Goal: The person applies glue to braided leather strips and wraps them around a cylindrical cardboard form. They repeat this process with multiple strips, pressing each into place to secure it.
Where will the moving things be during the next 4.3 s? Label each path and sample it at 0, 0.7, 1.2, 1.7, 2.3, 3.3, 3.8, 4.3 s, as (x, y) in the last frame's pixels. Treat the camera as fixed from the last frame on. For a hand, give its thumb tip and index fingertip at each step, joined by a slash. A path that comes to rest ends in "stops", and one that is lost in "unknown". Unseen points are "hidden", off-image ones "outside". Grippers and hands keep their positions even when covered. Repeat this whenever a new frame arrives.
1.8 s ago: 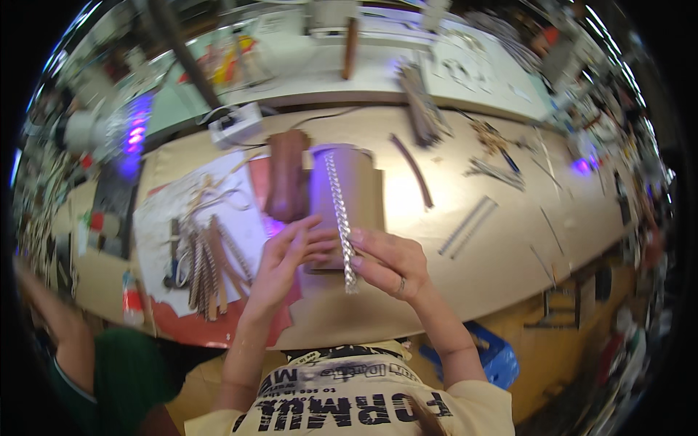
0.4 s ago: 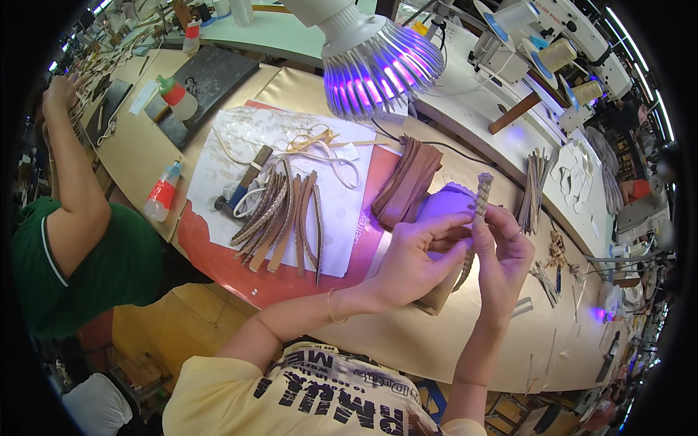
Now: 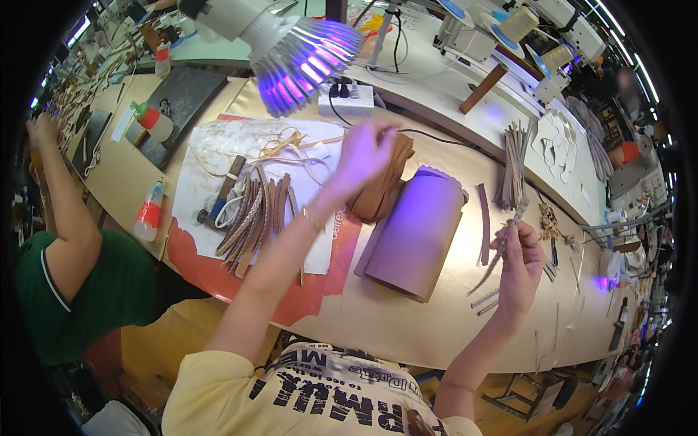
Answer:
silver braided leather strip: (501, 251) (500, 271) (508, 280) (450, 166) (435, 157) (463, 226) (473, 224) (430, 222)
brown leather strip: hidden hidden (372, 174) (378, 173) (359, 168) (430, 229) stops
left hand: (399, 131)/(404, 123) (386, 139)/(384, 134) (388, 139)/(386, 133) (385, 139)/(382, 138) (349, 126)/(346, 120) (407, 214)/(395, 186) (408, 217)/(398, 193) (411, 219)/(403, 192)
right hand: (511, 231)/(506, 224) (510, 256)/(506, 251) (519, 266)/(516, 259) (439, 130)/(430, 133) (394, 124)/(393, 130) (442, 236)/(456, 219) (459, 229)/(467, 224) (432, 224)/(428, 236)

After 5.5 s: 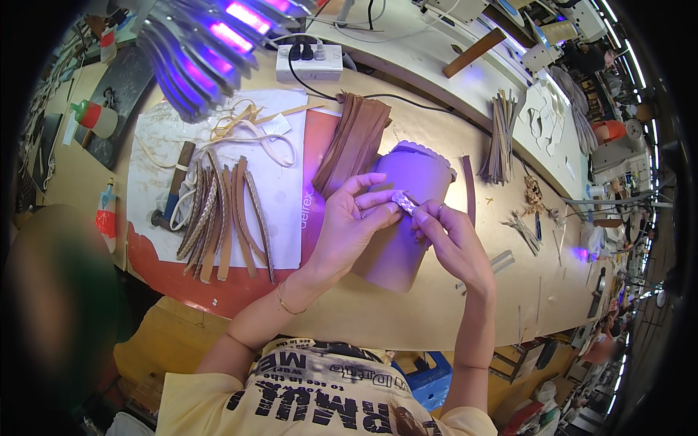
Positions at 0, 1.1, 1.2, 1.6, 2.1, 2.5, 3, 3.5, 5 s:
left hand: (392, 204)/(384, 176) (392, 203)/(382, 177) (391, 201)/(380, 175) (390, 201)/(381, 176) (389, 202)/(381, 178) (390, 201)/(384, 180) (389, 202)/(381, 180) (391, 206)/(373, 172) (403, 202)/(372, 163)

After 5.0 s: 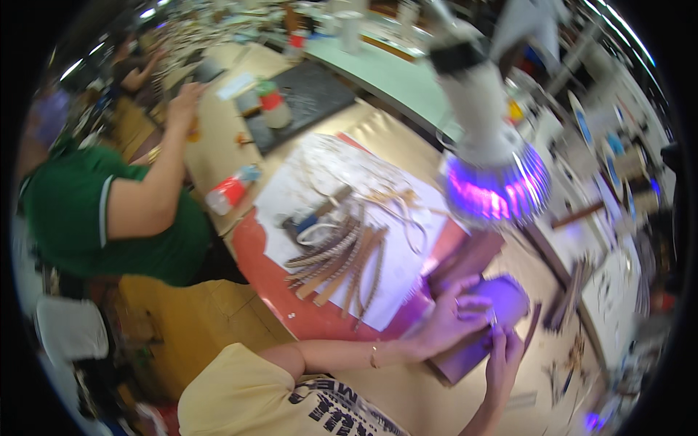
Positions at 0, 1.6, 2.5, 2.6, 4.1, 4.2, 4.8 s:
left hand: (485, 317)/(475, 279) (493, 304)/(492, 308) (477, 305)/(474, 313) (478, 305)/(475, 312) (465, 303)/(471, 293) (465, 305)/(473, 293) (470, 329)/(486, 305)
right hand: (499, 328)/(487, 336) (504, 326)/(500, 332) (495, 330)/(492, 339) (495, 330)/(492, 339) (483, 323)/(482, 325) (484, 322)/(482, 324) (491, 330)/(490, 334)

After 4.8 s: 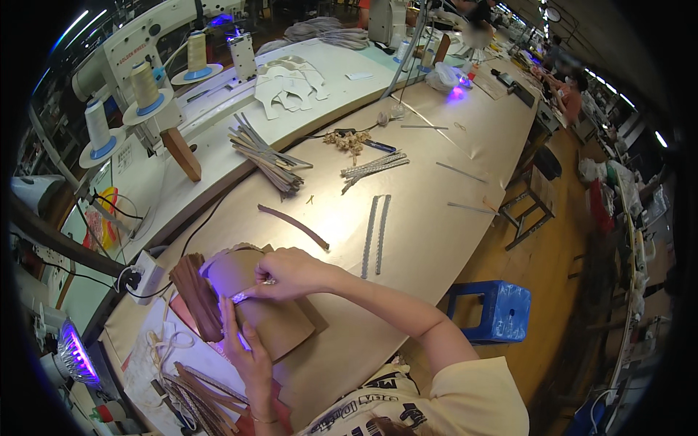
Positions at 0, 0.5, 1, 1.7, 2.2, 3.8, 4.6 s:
silver braided leather strip: (244, 294) (252, 291) (246, 280) (246, 280) (246, 280) (246, 280) hidden
glue bottle with red label: (472, 71) (472, 71) (472, 71) (472, 71) (472, 71) (469, 88) outside
left hand: (245, 321)/(227, 298) (244, 319)/(224, 296) (337, 356)/(308, 342) (337, 384)/(333, 371) (446, 197)/(444, 172) (472, 138)/(452, 94) outside
right hand: (251, 295)/(267, 284) (266, 280)/(272, 260) (425, 256)/(431, 249) (439, 272)/(444, 266) (486, 134)/(487, 133) (427, 103)/(418, 71) outside

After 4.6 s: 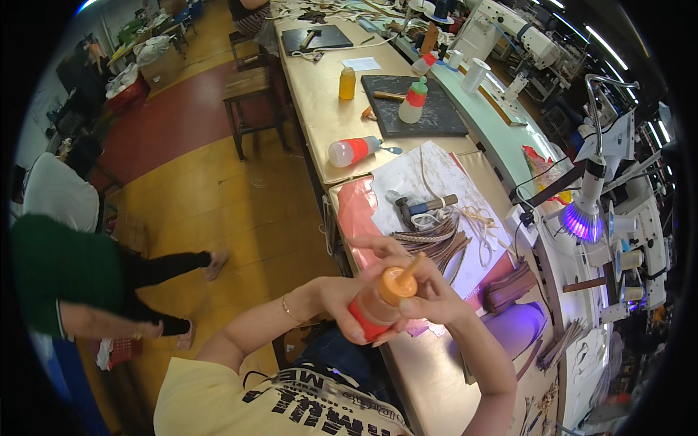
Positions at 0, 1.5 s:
glue bottle with red label: (374, 312) (282, 279)
orange nozzle cap: (400, 281) (330, 264)
left hand: (368, 344)/(405, 324) (267, 315)/(297, 315)
right hand: (397, 312)/(371, 260) (348, 276)/(320, 276)

